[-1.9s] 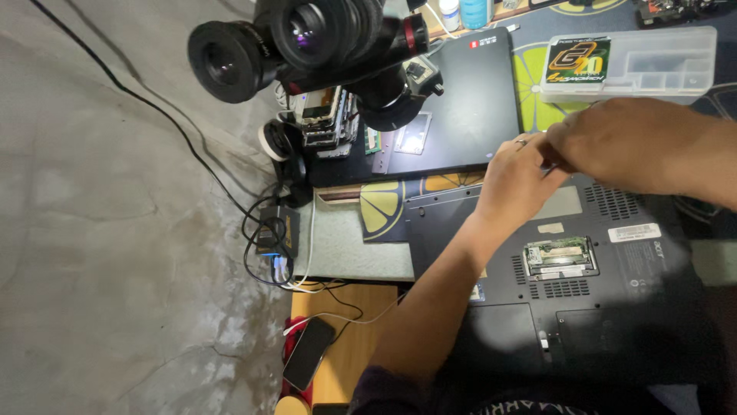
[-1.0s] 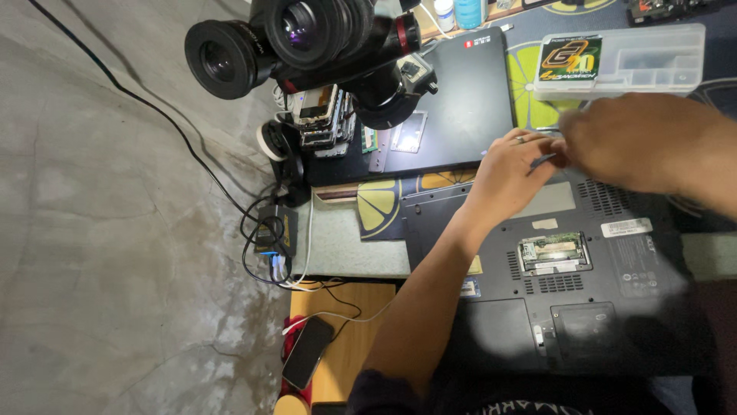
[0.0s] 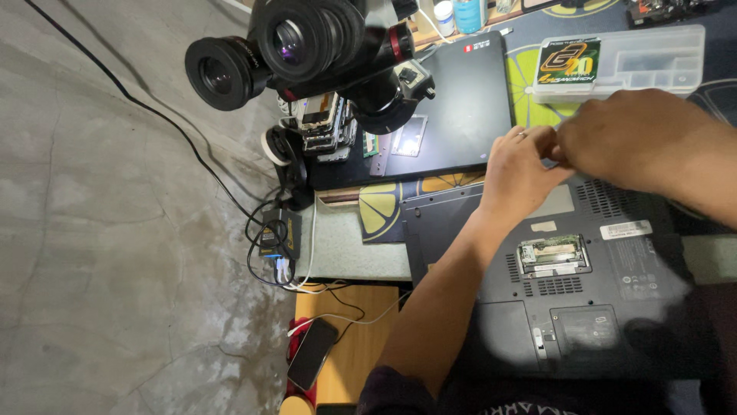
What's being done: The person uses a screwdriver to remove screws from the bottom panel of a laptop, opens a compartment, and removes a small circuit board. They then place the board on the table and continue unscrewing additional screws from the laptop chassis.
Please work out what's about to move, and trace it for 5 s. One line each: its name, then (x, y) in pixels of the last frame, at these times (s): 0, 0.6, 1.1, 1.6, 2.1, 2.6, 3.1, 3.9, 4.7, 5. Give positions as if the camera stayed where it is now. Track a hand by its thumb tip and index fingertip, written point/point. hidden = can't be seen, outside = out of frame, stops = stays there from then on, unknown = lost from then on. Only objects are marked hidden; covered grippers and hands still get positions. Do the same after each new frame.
small silver screwdriver with red cap: hidden hidden hidden hidden hidden hidden hidden hidden (608, 153) (640, 163)
left hand: (570, 169)/(564, 146) (563, 165)/(567, 141) (559, 167)/(558, 140) (568, 165)/(561, 141) (565, 163)/(562, 145) (566, 162)/(559, 137) (561, 168)/(554, 145) (564, 172)/(562, 147) (553, 185)/(548, 158) (554, 172)/(551, 165)
right hand: (570, 158)/(584, 155) (570, 157)/(593, 145) (575, 153)/(583, 142) (571, 149)/(598, 140) (563, 156)/(601, 143) (565, 151)/(576, 138) (573, 165)/(557, 138) (567, 164)/(569, 144) (599, 159)/(603, 149) (634, 160)/(650, 156)

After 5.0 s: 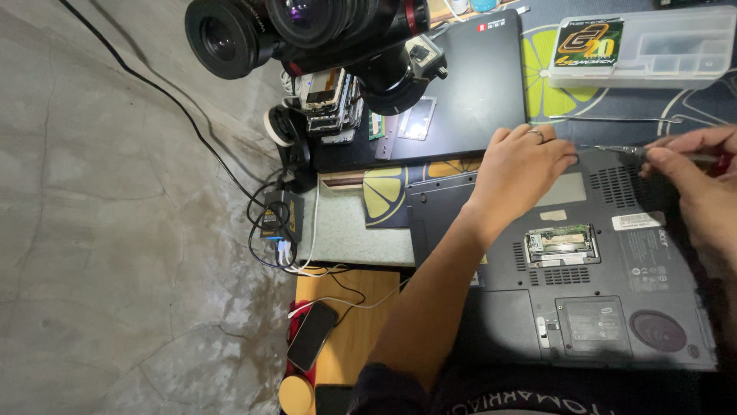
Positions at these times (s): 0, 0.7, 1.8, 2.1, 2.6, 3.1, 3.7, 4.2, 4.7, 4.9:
small silver screwdriver with red cap: (662, 154) (641, 174) (622, 166) (631, 170) (608, 96) (613, 108) (613, 108) (613, 108) hidden hidden
large black-handled screwdriver: hidden hidden hidden hidden hidden hidden hidden (594, 109) (564, 104) (534, 99)
left hand: (572, 160)/(570, 153) (580, 166)/(574, 152) (484, 144)/(480, 140) (385, 134)/(381, 129) (414, 143)/(405, 133) (481, 216)/(471, 188) stops
right hand: (657, 152)/(674, 148) (634, 172)/(650, 175) (617, 173)/(624, 177) (631, 181)/(634, 186) (626, 106)/(631, 109) (625, 109)/(629, 103) (633, 105)/(630, 103) (608, 94)/(593, 98) (565, 92)/(566, 94) (537, 110)/(556, 75)

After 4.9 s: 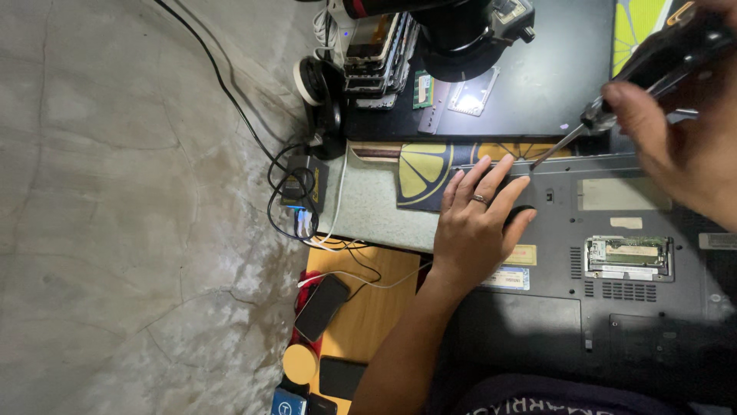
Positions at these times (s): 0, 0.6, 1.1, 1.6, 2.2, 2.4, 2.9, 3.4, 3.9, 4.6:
large black-handled screwdriver: (628, 89) (567, 112) (558, 120) hidden hidden hidden hidden hidden hidden hidden
left hand: (531, 215)/(523, 180) (530, 185)/(519, 146) (549, 152)/(554, 115) (577, 152)/(540, 127) (579, 157)/(553, 114) (564, 157)/(551, 122) (562, 150)/(553, 122) (560, 160)/(548, 121) (567, 164)/(553, 114) (579, 163)/(562, 129)
right hand: (629, 102)/(664, 62) (532, 144)/(555, 92) (543, 144)/(569, 100) (546, 158)/(531, 112) (543, 154)/(526, 108) (528, 169)/(514, 109) (548, 152)/(514, 119) (555, 135)/(544, 99) (561, 145)/(513, 120) (567, 152)/(522, 114)

